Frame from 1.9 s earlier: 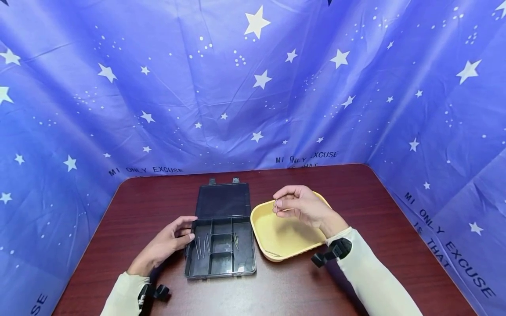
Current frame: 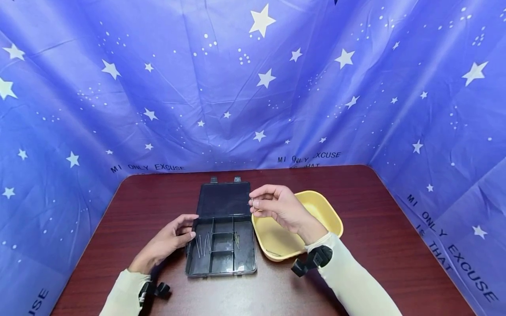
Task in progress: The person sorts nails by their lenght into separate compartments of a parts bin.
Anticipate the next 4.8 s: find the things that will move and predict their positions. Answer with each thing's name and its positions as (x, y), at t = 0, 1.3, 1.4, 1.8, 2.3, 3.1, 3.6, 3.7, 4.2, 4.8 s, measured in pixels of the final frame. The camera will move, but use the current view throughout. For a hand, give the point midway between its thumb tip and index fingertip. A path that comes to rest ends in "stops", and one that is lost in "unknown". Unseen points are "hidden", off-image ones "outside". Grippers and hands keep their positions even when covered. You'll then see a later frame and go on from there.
short metal nail: (253, 205) (248, 226) (248, 226) (248, 226) (248, 226) (248, 226) hidden hidden hidden hidden
right hand: (256, 201) (253, 219) (254, 218) (261, 221) (272, 232) (271, 240) (276, 252) (278, 254) (280, 254) (275, 244)

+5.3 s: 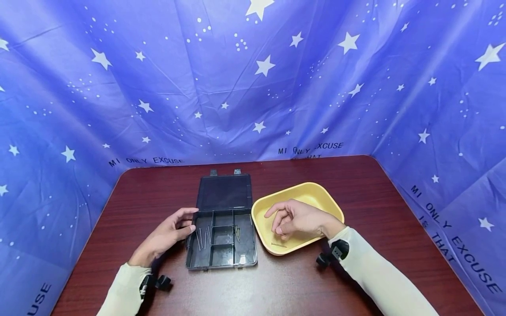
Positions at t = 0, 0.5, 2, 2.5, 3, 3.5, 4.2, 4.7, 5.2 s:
short metal nail: (276, 232) (276, 219) (271, 171) (249, 197) (245, 217) (244, 234) stops
right hand: (275, 227) (274, 213) (276, 166) (253, 193) (246, 213) (251, 215) (265, 222) (273, 236) (279, 246)

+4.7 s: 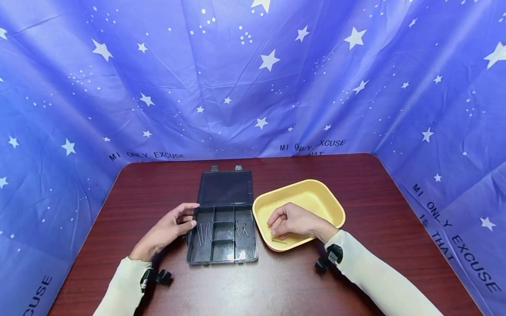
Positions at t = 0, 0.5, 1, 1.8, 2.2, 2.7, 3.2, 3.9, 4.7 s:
long metal nail: (280, 241) (280, 241) (279, 242) (277, 238) (271, 229) (275, 217) (279, 205) (282, 187) (268, 187)
right hand: (275, 233) (280, 243) (282, 244) (283, 242) (274, 232) (277, 215) (281, 200) (283, 182) (270, 182)

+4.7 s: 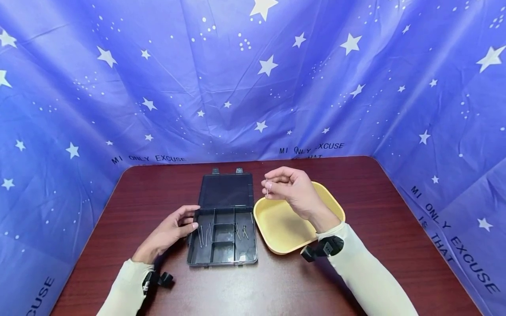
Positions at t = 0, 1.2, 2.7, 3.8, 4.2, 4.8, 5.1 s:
long metal nail: (267, 189) (207, 232) stops
yellow plastic tray: (299, 217) (299, 217) (300, 213) (309, 212) (312, 211) stops
left hand: (201, 218) (202, 217) (201, 214) (199, 199) (199, 198) stops
right hand: (269, 183) (209, 224) (222, 204) (244, 190) (247, 188) (250, 185) (251, 183)

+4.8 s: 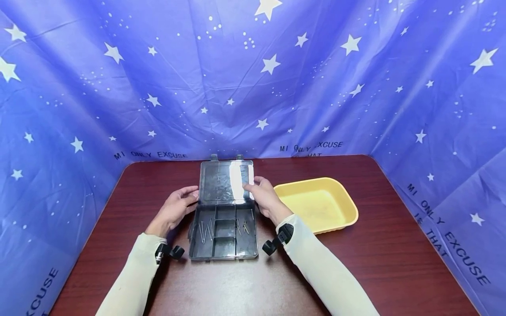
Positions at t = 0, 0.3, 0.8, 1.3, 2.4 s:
black parts bin with hinged lid: (225, 212) (224, 211) (223, 219) (222, 229) (224, 232)
left hand: (200, 192) (198, 191) (190, 196) (189, 220) (205, 250)
right hand: (251, 181) (253, 179) (255, 191) (259, 215) (249, 247)

